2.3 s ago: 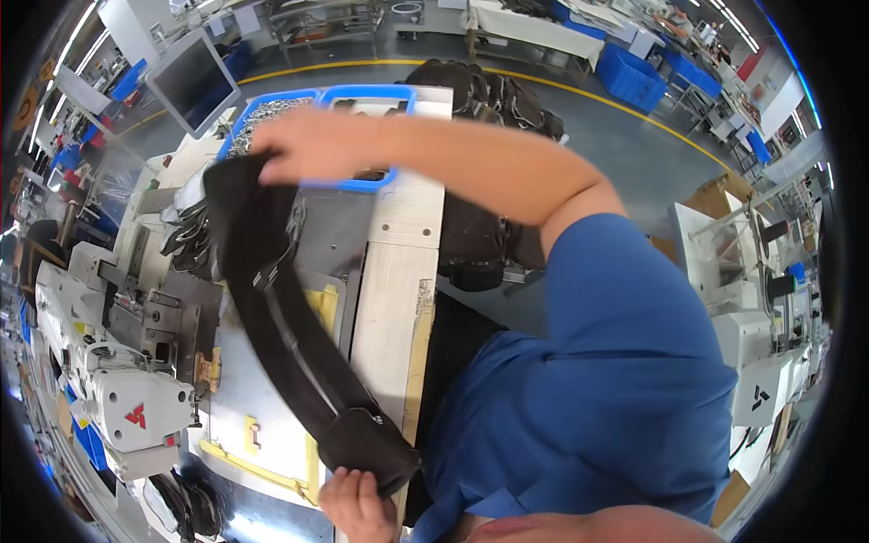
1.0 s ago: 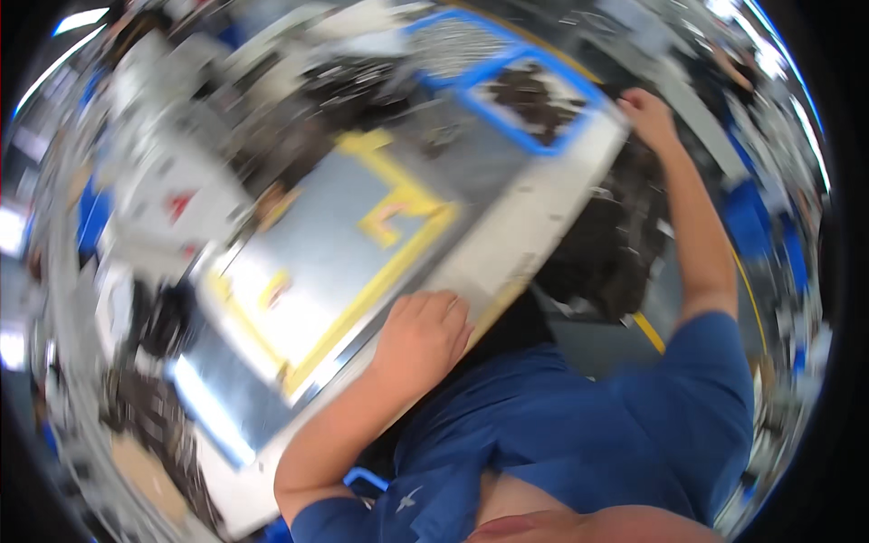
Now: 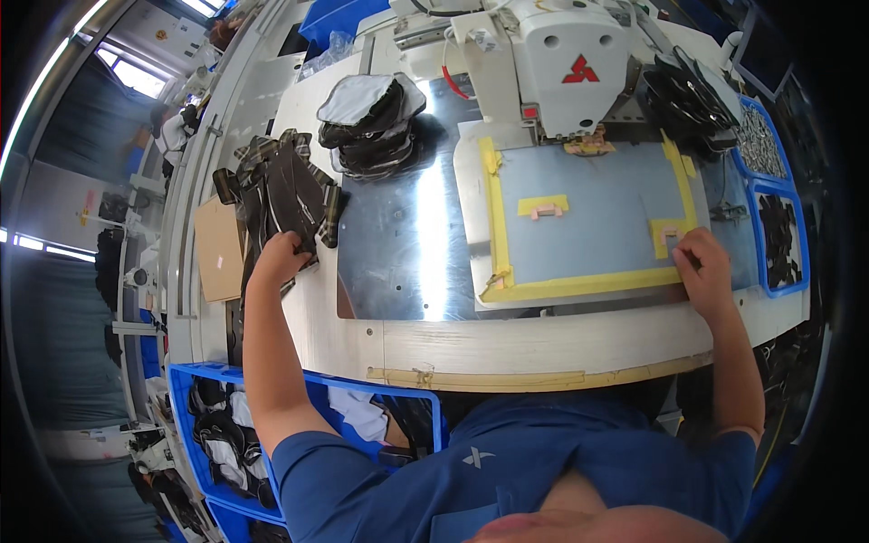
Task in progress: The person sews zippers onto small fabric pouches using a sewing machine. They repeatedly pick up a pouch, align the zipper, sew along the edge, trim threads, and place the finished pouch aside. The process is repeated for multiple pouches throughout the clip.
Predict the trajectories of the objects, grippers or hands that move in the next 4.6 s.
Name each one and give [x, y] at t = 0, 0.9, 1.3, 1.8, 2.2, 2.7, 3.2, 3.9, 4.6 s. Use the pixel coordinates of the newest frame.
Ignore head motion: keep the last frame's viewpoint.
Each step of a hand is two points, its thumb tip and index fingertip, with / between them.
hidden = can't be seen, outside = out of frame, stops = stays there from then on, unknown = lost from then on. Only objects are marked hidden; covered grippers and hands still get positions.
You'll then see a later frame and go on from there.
dark zipper panel with plaid lining: [288, 204] [519, 319] [665, 247] [800, 217] [722, 210] [699, 231] [681, 230] [658, 241] [650, 238]
left hand: [307, 255]/[297, 245] [604, 444]/[612, 406] [501, 267]/[547, 235] [603, 240]/[605, 202] [590, 284]/[591, 257] [597, 296]/[594, 269] [576, 277]/[590, 273] [562, 297]/[592, 308] [554, 282]/[582, 284]
right hand: [681, 252]/[684, 251] [548, 338]/[527, 323] [602, 332]/[582, 303] [621, 205]/[602, 144] [637, 234]/[615, 203] [609, 247]/[593, 226] [603, 268]/[596, 205] [595, 274]/[588, 229] [612, 266]/[609, 237]

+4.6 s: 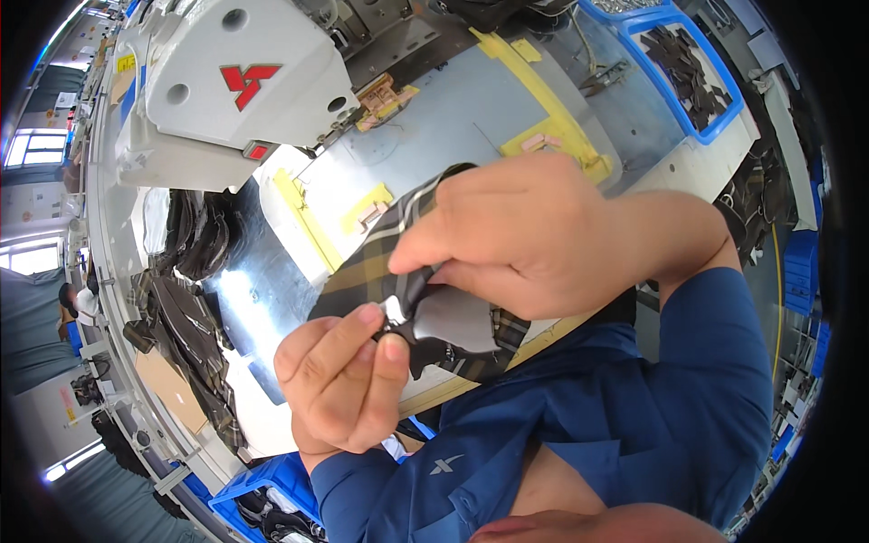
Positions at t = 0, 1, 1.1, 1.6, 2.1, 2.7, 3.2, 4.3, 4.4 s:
dark zipper panel with plaid lining: [414, 299] [399, 296] [399, 296] [397, 318] [402, 321] [409, 317] [418, 303] [474, 226] [472, 227]
left hand: [384, 332]/[401, 338] [391, 325]/[401, 332] [400, 324]/[405, 335] [380, 388]/[340, 354] [380, 346]/[384, 331] [405, 330]/[392, 345] [447, 378]/[423, 335] [452, 202]/[408, 136] [456, 208]/[405, 138]
right hand: [447, 273]/[406, 262] [463, 317]/[436, 301] [446, 314]/[426, 294] [463, 332]/[453, 316] [455, 335]/[453, 328] [459, 343]/[454, 334] [463, 328]/[459, 316] [412, 124]/[419, 105] [411, 125]/[420, 107]

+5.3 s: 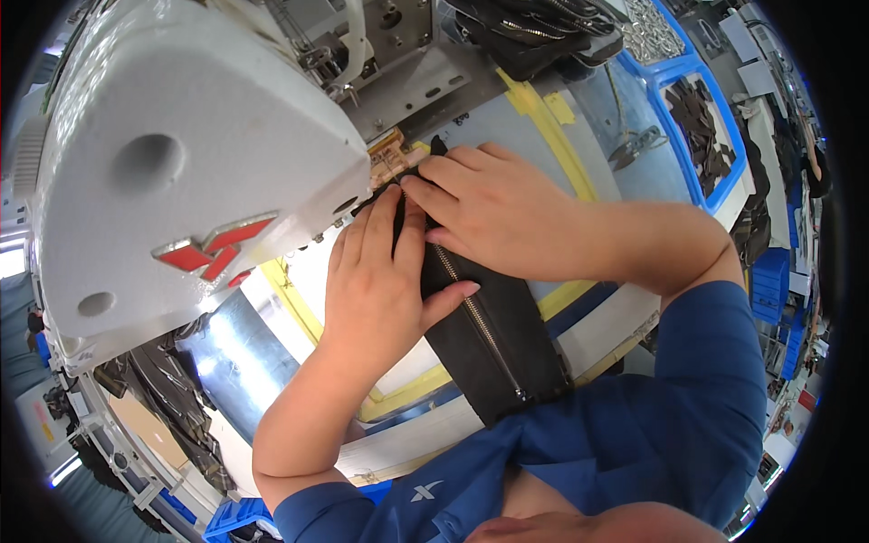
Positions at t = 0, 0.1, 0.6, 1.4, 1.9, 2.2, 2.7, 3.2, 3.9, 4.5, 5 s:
dark zipper panel with plaid lining: [478, 310] [479, 311] [474, 312] [473, 313] [467, 306] [464, 295] [481, 293] [481, 295] stops
small dark leather tab: hidden hidden hidden hidden hidden hidden hidden [439, 150] [422, 195] stops
left hand: [460, 289]/[415, 198] [459, 288]/[417, 197] [455, 290]/[412, 209] [447, 287]/[407, 206] [444, 279]/[392, 200] [448, 275]/[400, 195] [471, 285]/[433, 211] [476, 301]/[446, 230] unknown
right hand: [438, 234]/[426, 190] [440, 234]/[427, 191] [438, 233]/[423, 198] [434, 231]/[420, 195] [567, 73]/[572, 65] [679, 97]/[688, 97] [684, 87]/[690, 87] [449, 164]/[457, 159] [443, 212]/[420, 192] [438, 208]/[419, 188] [436, 203]/[417, 194]

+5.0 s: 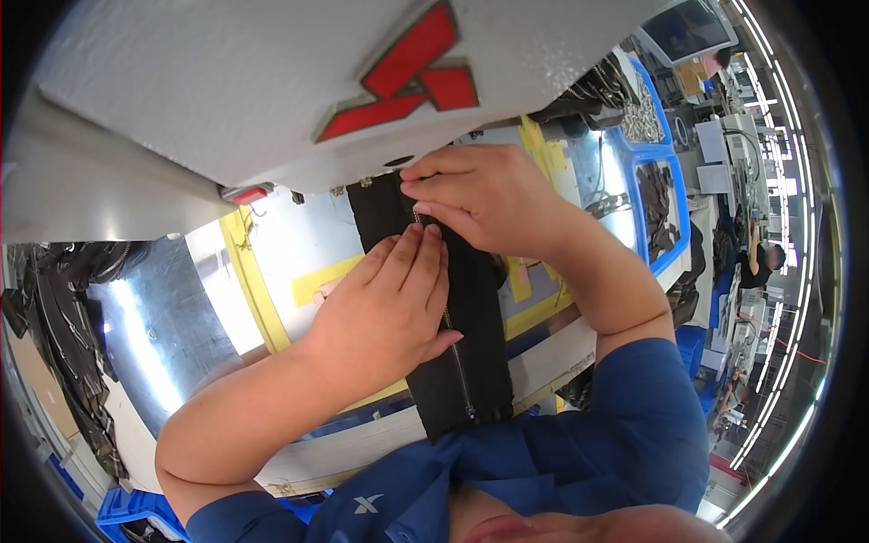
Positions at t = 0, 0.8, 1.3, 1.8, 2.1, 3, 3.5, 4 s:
dark zipper panel with plaid lining: [454, 312] [440, 306] [438, 309] [435, 313] [415, 319] [418, 319] [419, 321] [436, 304]
small dark leather tab: [410, 191] [400, 191] [399, 191] [398, 185] [369, 182] [374, 188] [370, 188] hidden
left hand: [441, 337]/[438, 250] [416, 284]/[395, 207] [406, 283]/[394, 206] [402, 276]/[388, 203] [392, 261]/[363, 199] [400, 267]/[365, 211] [395, 271]/[362, 206] [411, 284]/[386, 201]
right hand: [427, 205]/[412, 191] [429, 219]/[427, 210] [438, 224]/[434, 212] [435, 204]/[425, 200] [415, 196]/[404, 196] [418, 209]/[398, 199] [411, 211]/[391, 202] [496, 202]/[479, 177]

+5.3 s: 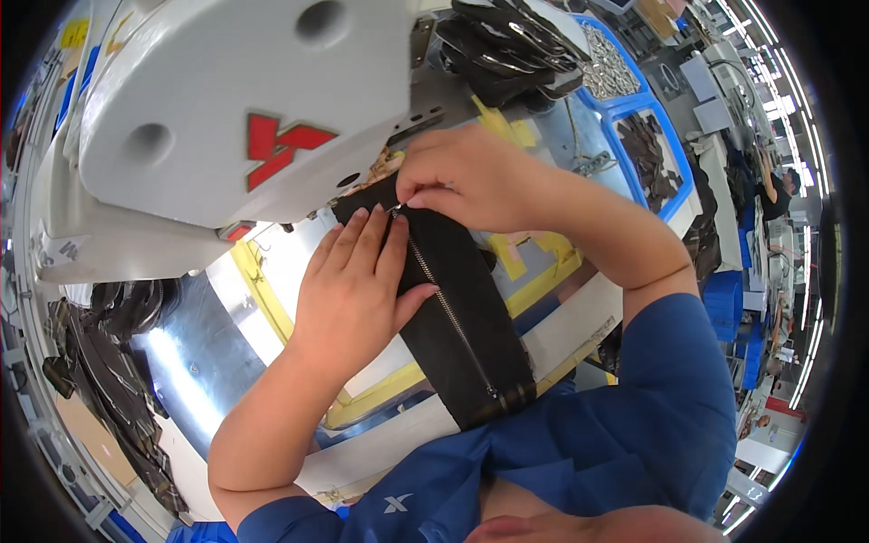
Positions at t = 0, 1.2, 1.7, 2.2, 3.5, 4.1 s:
dark zipper panel with plaid lining: [441, 299] [444, 299] [446, 296] [442, 297] [411, 314] [414, 321]
metal D-ring: [396, 209] [376, 188] [375, 189] [378, 193] [343, 206] hidden
left hand: [424, 287]/[400, 218] [419, 290]/[391, 211] [419, 286]/[388, 211] [414, 279]/[386, 212] [376, 269]/[342, 221] [385, 281]/[346, 211]
right hand: [418, 201]/[413, 192] [390, 175]/[398, 174] [417, 211]/[399, 193] [412, 211]/[395, 191] [377, 217]/[367, 204] [377, 246]/[361, 196]

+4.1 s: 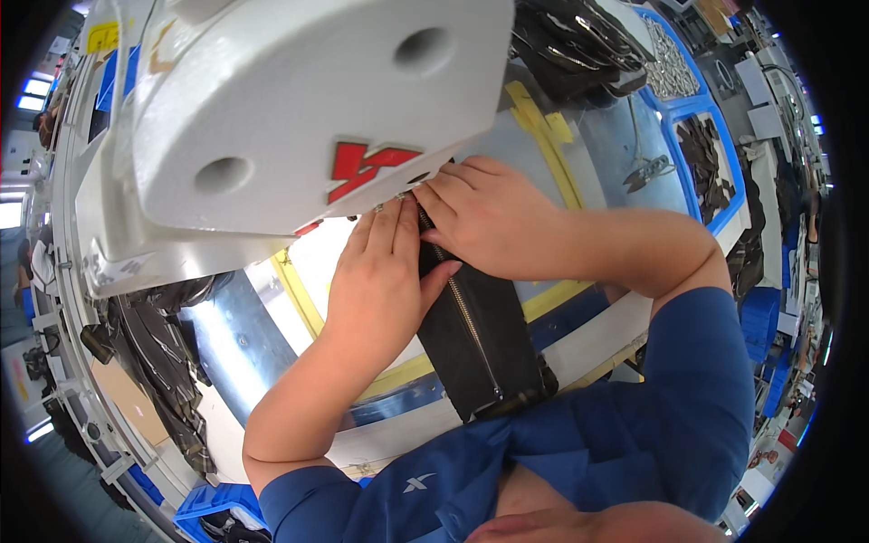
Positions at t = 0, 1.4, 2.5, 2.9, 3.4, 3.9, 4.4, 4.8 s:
dark zipper panel with plaid lining: [467, 310] [471, 312] [473, 308] [459, 293] [471, 312] [490, 355] stops
zippered pocket piece with gray lining: hidden hidden hidden [124, 249] [133, 305] [443, 299] [439, 291] [446, 305]
left hand: [442, 267]/[409, 196] [462, 298]/[393, 190] [467, 295]/[404, 195] [274, 272]/[253, 246] [155, 348]/[157, 354] [422, 326]/[375, 289] [377, 251]/[372, 238] [395, 269]/[389, 249]
right hand: [438, 233]/[424, 182] [437, 269]/[428, 184] [445, 271]/[429, 183] [435, 267]/[426, 176] [428, 296]/[414, 206] [438, 253]/[421, 224] [437, 236]/[435, 220] [438, 259]/[431, 244]

